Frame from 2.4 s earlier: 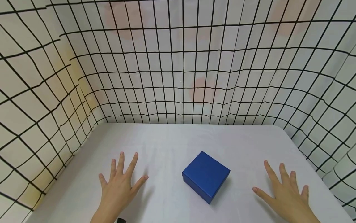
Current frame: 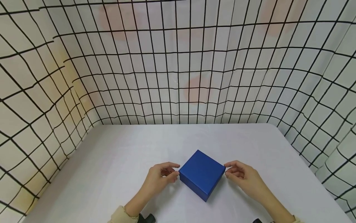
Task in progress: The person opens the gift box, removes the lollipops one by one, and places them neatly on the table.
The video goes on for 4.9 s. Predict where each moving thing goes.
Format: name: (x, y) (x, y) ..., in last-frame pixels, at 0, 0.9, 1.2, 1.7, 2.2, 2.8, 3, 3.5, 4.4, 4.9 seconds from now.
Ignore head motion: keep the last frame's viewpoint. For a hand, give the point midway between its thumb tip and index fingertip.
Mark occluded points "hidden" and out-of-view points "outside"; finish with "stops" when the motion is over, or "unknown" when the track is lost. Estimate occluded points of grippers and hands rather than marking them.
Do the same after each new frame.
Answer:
blue gift box lid: (202, 172) (202, 172) (202, 172) (202, 171) (202, 167) (195, 165) (188, 166) (170, 169) (147, 179) (144, 177)
left hand: (182, 169) (183, 172) (184, 172) (184, 171) (183, 169) (175, 167) (169, 167) (151, 169) (127, 177) (123, 178)
right hand: (226, 170) (224, 169) (224, 169) (225, 168) (225, 163) (219, 160) (213, 160) (196, 163) (175, 173) (172, 173)

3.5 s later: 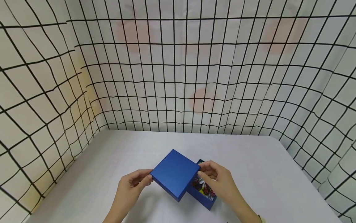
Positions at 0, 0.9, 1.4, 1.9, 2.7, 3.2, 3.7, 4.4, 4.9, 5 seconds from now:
blue gift box lid: (175, 174) (153, 183) (150, 180) (146, 181) (140, 184) stops
left hand: (156, 173) (133, 180) (129, 180) (127, 182) (122, 182) (122, 182) (121, 184) (121, 183) (133, 177) (140, 176)
right hand: (201, 170) (180, 178) (177, 178) (172, 182) (165, 187) (162, 189) (161, 188) (160, 189) (168, 189) (172, 187)

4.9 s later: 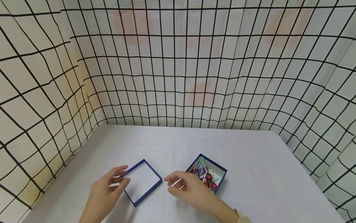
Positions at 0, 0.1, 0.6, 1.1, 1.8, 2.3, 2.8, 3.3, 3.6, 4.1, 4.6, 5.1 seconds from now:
yellow lollipop with white stick: (202, 185) (202, 185) (202, 185) (202, 185) (202, 185) (202, 185) (202, 184) (202, 184) (202, 184) (204, 182) (206, 177) (210, 170)
left hand: (133, 172) (141, 172) (174, 175) (187, 177) (188, 174) stops
right hand: (168, 184) (173, 183) (197, 168) (211, 160) (209, 167) (209, 171) (207, 172) (208, 172) (208, 172) (212, 170) (216, 166) (222, 161)

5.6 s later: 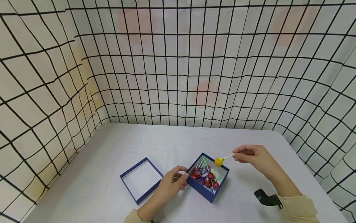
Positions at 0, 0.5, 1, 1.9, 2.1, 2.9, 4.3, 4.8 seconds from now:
yellow lollipop with white stick: (221, 160) (231, 157) (236, 160) (238, 167) (238, 168) (238, 168) (234, 163) (234, 164)
right hand: (235, 153) (245, 153) (251, 156) (252, 167) (252, 168) (251, 168) (244, 155) (245, 157)

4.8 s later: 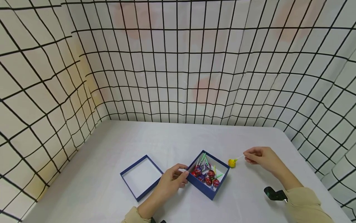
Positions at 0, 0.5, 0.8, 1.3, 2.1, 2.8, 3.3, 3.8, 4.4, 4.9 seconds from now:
right hand: (246, 155) (251, 169) (253, 172) (253, 170) (254, 162) (243, 153) (228, 153) (216, 153) (207, 155) (207, 156)

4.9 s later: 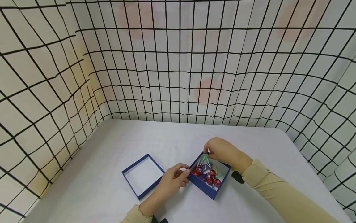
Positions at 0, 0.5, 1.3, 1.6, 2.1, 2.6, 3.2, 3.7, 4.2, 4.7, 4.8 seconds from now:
red lollipop with green stick: (199, 168) (200, 168) (201, 164) (204, 161) (213, 161) (231, 166) (241, 171) (241, 175) stops
right hand: (209, 156) (210, 156) (212, 155) (215, 154) (228, 155) (249, 162) (258, 169) (257, 172) (254, 174) stops

